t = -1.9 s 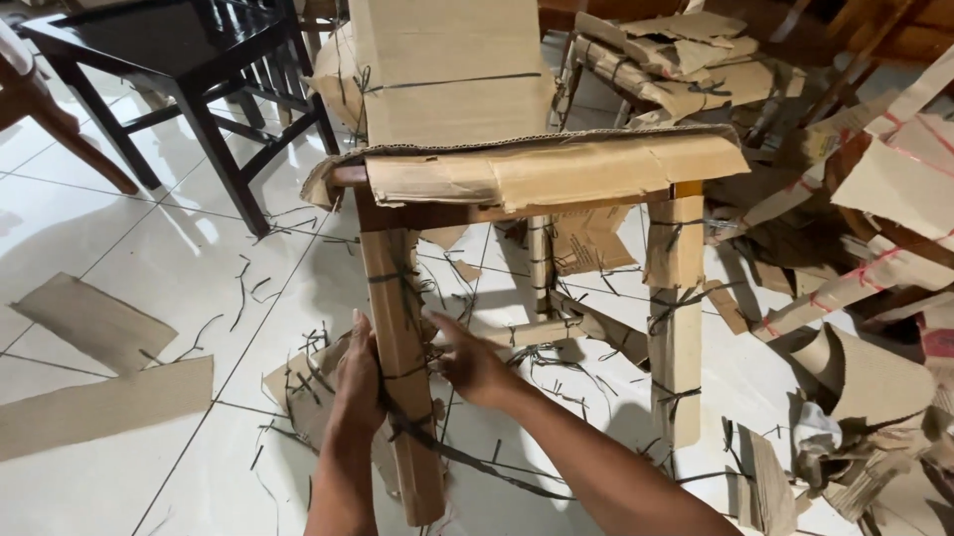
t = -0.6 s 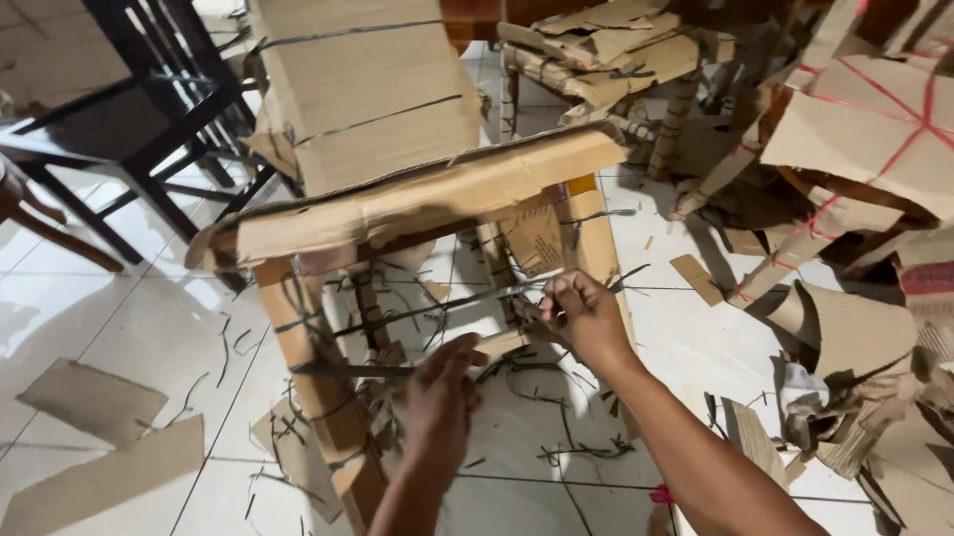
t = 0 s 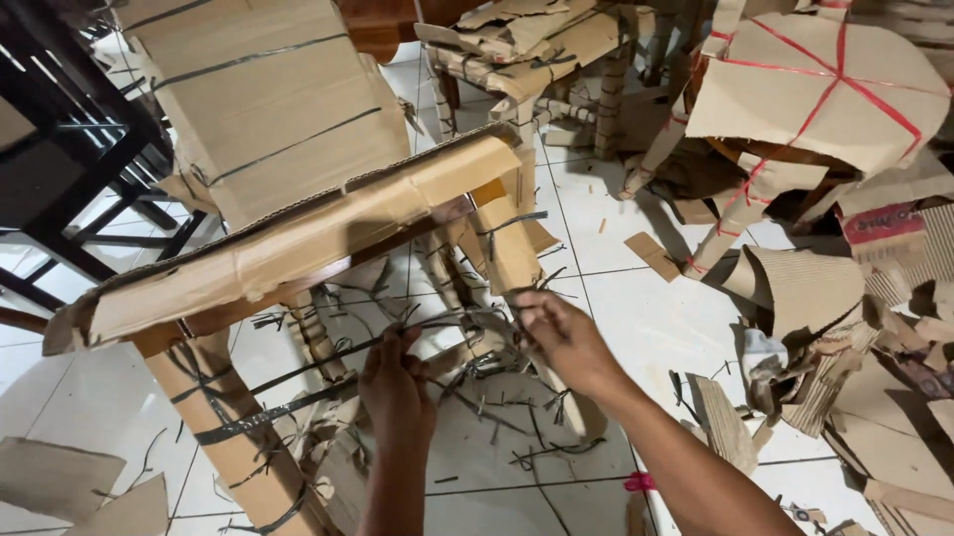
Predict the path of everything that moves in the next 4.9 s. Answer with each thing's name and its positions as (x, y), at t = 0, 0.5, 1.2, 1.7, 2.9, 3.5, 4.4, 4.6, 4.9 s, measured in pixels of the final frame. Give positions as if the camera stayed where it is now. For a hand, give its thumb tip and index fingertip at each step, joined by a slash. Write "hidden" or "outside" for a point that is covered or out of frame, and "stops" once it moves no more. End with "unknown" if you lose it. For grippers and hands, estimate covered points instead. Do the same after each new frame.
long black plastic tie strip: (320, 362) (351, 343) (341, 352) (362, 345) (378, 353) (436, 313) (380, 336) (371, 350) (348, 332)
left hand: (387, 337)/(396, 327) (431, 308)/(441, 296) (446, 326)/(448, 312) (454, 291)/(462, 290) (465, 302)/(474, 302) (408, 354)/(430, 343) (219, 414)/(260, 391) (136, 413)/(182, 384) (99, 389)/(136, 383)
right hand: (530, 316)/(514, 305) (619, 303)/(604, 298) (610, 313)/(595, 310) (609, 310)/(593, 308) (543, 254)/(539, 257) (592, 203)/(586, 208) (606, 130)/(580, 139) (616, 124)/(582, 124) (596, 137)/(578, 138)

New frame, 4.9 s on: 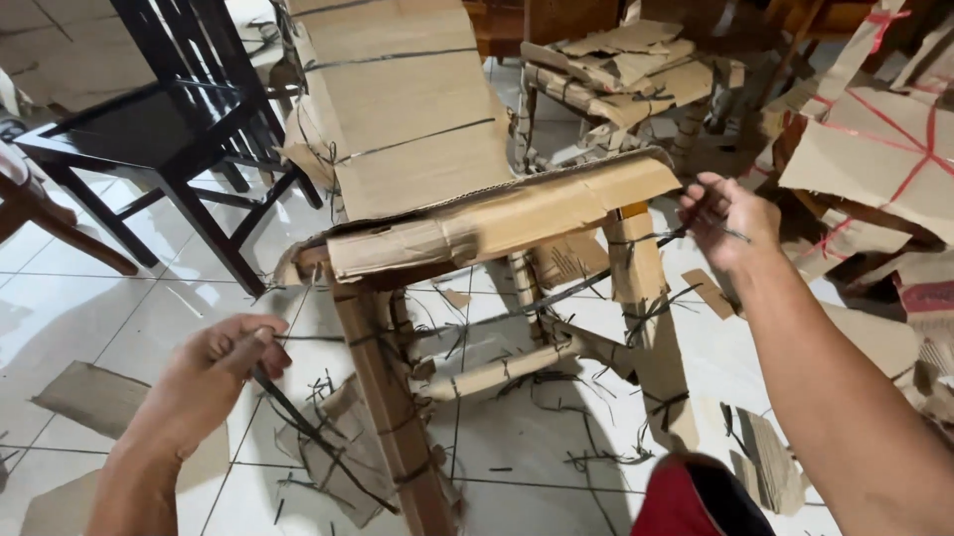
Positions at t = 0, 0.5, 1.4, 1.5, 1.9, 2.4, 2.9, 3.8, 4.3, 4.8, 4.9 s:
cardboard-wrapped wooden chair: (462, 205) (472, 211) (474, 209) (473, 212) (476, 207) (478, 229) (495, 281) (512, 328) (499, 350) (508, 360) (512, 358)
long black plastic tie strip: (477, 320) (514, 284) (293, 143) (325, 152) (433, 185) (463, 228) (536, 341) (598, 495) (410, 529) (698, 368) (700, 379)
left hand: (263, 331)/(288, 332) (218, 309)/(244, 259) (367, 166)/(375, 191) (408, 188)/(409, 217) (436, 190)/(417, 222) (461, 225)/(447, 247) (517, 356)/(510, 311) (567, 443)/(547, 408) (566, 491)/(552, 453) (582, 504)/(558, 476) (590, 512)/(561, 480)
right hand: (728, 180)/(709, 178) (741, 173)/(717, 172) (591, 106)/(576, 123) (567, 131)/(561, 157) (541, 173)/(567, 188) (575, 194)/(599, 215) (633, 221)/(640, 238) (692, 305)/(676, 294) (690, 348)/(671, 316) (690, 375)/(676, 342) (693, 379)/(681, 338)

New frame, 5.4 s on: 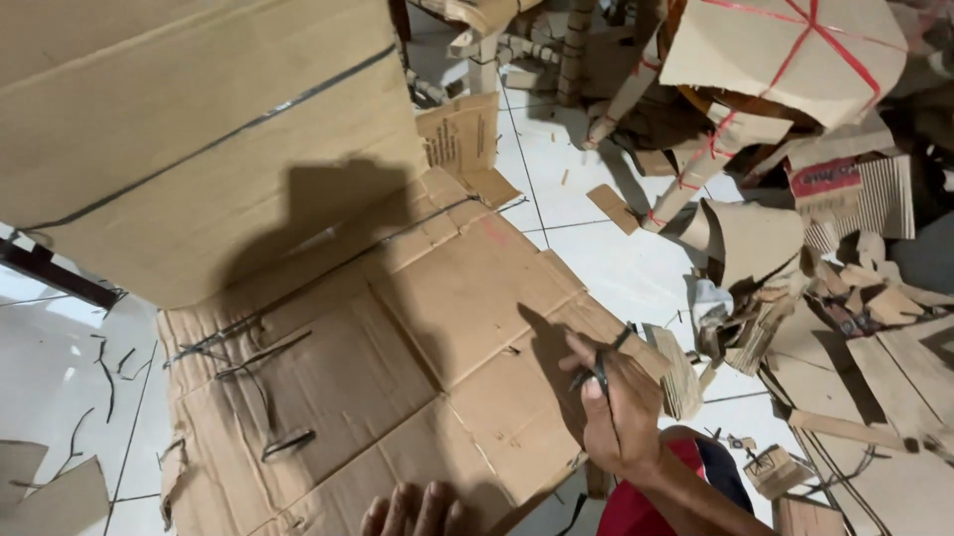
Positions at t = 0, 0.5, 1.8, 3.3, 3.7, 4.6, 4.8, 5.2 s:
long black plastic tie strip: (599, 369) (671, 336) (416, 509) (395, 520) (398, 504) (475, 425) (465, 431) (447, 434)
left hand: (463, 493)/(453, 500) (444, 456)/(452, 466) (529, 423)/(533, 396) (537, 430)/(544, 405) (546, 421)/(540, 424) (635, 309)/(618, 324) (611, 305)/(604, 321) (624, 305)/(628, 327)
right hand: (587, 376)/(575, 333) (692, 283)/(641, 286) (552, 415)/(534, 371) (588, 379)/(576, 372) (565, 362)/(562, 368) (669, 302)/(664, 319) (678, 288)/(665, 302) (629, 301)/(620, 312)

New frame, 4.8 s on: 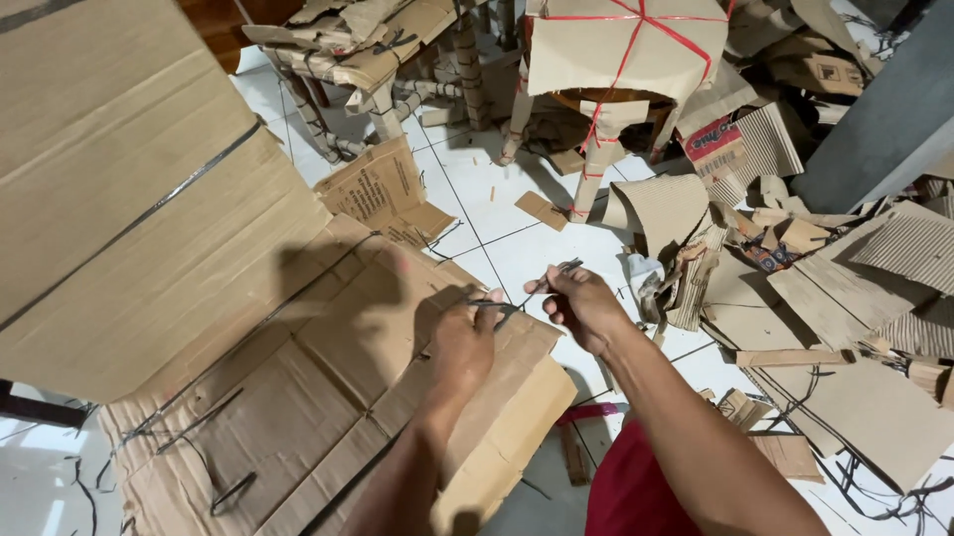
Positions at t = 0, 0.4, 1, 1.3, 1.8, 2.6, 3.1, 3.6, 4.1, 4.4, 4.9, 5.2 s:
long black plastic tie strip: (385, 450) (374, 458) (389, 443) (352, 481) (525, 306) (542, 298) (393, 447) (395, 449) (400, 439) (404, 435) stops
left hand: (493, 300)/(497, 315) (491, 297)/(507, 316) (491, 291)/(502, 323) (501, 267)/(509, 306) (515, 300)/(520, 293) (519, 308)/(534, 305) (519, 305)/(526, 307) (517, 304)/(522, 305) (514, 300)/(522, 300) (511, 301)/(517, 298) (502, 296)/(483, 274) (505, 320)/(471, 266)
right hand: (549, 269)/(542, 284) (531, 291)/(526, 303) (522, 285)/(532, 289) (528, 290)/(526, 299) (566, 282)/(553, 297) (563, 270)/(552, 283) (538, 295)/(530, 284) (547, 314)/(546, 314) (526, 307)/(530, 289) (526, 307)/(525, 294) (523, 319)/(519, 308) (519, 323)/(524, 311)

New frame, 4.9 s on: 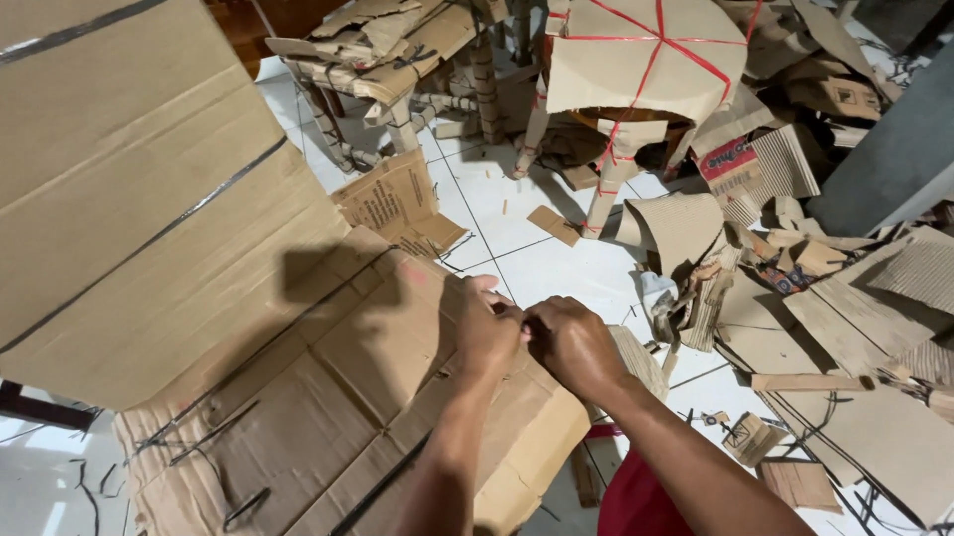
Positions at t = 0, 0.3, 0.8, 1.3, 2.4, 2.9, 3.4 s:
long black plastic tie strip: (410, 454) (416, 454) (422, 441) (427, 430) (433, 430) (432, 439) (395, 461)
left hand: (513, 310)/(494, 288) (516, 335)/(483, 280) (514, 334)/(513, 323) (514, 330)/(517, 319) (517, 339)/(507, 336) (521, 335)/(506, 331) outside/(345, 522)
right hand: (534, 334)/(530, 323) (530, 338)/(535, 326) (534, 326)/(537, 334) (534, 320)/(532, 335) (536, 321)/(533, 332) (557, 323)/(548, 333) (530, 370)/(531, 326)

